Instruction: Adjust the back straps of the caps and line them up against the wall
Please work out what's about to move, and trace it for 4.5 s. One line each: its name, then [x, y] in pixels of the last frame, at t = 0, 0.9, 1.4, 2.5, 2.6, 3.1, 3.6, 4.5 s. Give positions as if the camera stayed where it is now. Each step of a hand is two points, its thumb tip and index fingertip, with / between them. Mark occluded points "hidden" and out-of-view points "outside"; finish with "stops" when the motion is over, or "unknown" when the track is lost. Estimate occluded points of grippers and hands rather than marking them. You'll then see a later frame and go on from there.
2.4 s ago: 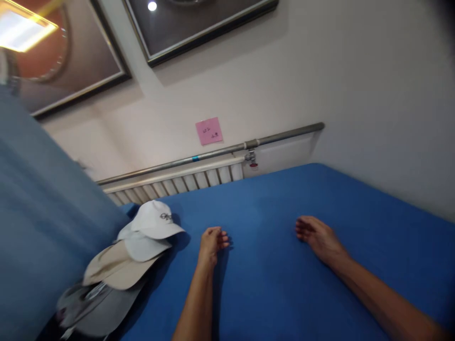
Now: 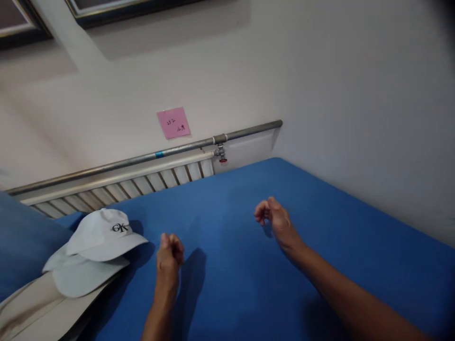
white cap with black CK logo: [105, 235] [105, 235] [103, 233] [224, 299] [221, 297] [222, 252] [220, 258] [224, 268]
right hand: [269, 197]/[256, 215] [261, 195]/[255, 223] [240, 212]/[241, 231] [239, 275]/[229, 264] [237, 279]/[234, 273] [242, 244]/[241, 242] [272, 270]/[253, 255] [219, 247]/[218, 258]

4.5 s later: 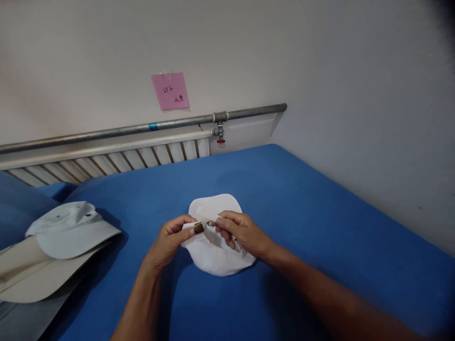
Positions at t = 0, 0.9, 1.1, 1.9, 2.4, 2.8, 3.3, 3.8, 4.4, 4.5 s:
white cap with black CK logo: [218, 239] [224, 229] [224, 230] [229, 233] [230, 235] [230, 235] [233, 238] stops
left hand: [195, 229]/[196, 227] [198, 223]/[197, 225] [199, 223]/[198, 225] [202, 225]/[202, 224] [203, 228]/[204, 227] [202, 229]/[201, 224] [207, 233]/[204, 229] [209, 229]/[205, 225] [206, 232]/[206, 224] [208, 236]/[207, 224]
right hand: [216, 219]/[213, 229] [219, 224]/[220, 231] [219, 225]/[219, 232] [219, 229]/[220, 234] [219, 227]/[219, 230] [219, 226]/[218, 229] [219, 234]/[220, 232] [217, 228]/[220, 228] stops

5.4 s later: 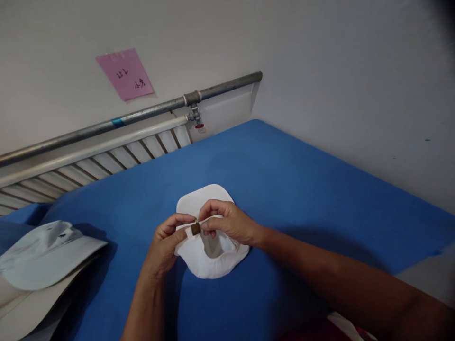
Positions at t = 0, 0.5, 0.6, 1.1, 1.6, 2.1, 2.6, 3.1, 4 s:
left hand: [191, 228]/[191, 219] [190, 227]/[188, 222] [190, 227]/[186, 222] [193, 228]/[191, 222] [192, 237]/[192, 233] [198, 245]/[200, 249] [200, 244]/[200, 248] [187, 233]/[189, 240] [194, 236]/[193, 238]
right hand: [203, 225]/[202, 220] [204, 223]/[203, 216] [205, 222]/[203, 214] [197, 233]/[199, 231] [197, 232]/[198, 229] [198, 240]/[198, 236] [197, 236]/[201, 235] [200, 228]/[201, 232] [199, 231]/[201, 233]

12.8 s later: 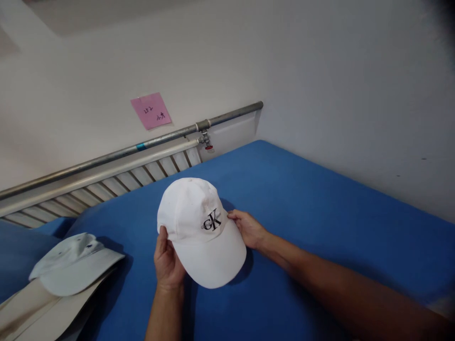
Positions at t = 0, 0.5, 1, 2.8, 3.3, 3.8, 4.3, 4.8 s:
white cap with black CK logo: [200, 228] [207, 219] [183, 211] hidden [277, 145] [273, 145] stops
left hand: [166, 226]/[172, 212] [193, 233]/[187, 214] [178, 227]/[169, 213] unknown
right hand: [228, 217]/[228, 217] [233, 208]/[230, 208] [219, 223]/[216, 220] unknown

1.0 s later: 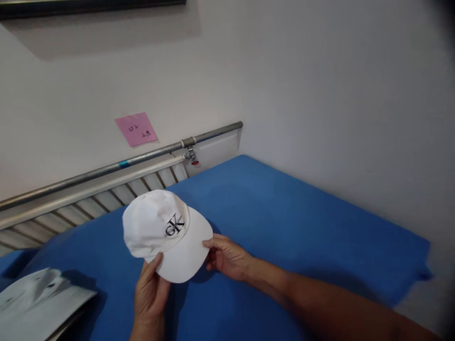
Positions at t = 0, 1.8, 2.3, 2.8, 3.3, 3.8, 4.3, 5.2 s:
white cap with black CK logo: [167, 232] hidden [256, 160] [253, 161] stops
pale blue-white cap: [39, 305] [39, 305] [39, 305] [39, 305] [39, 305] [31, 303] [150, 208] [203, 235]

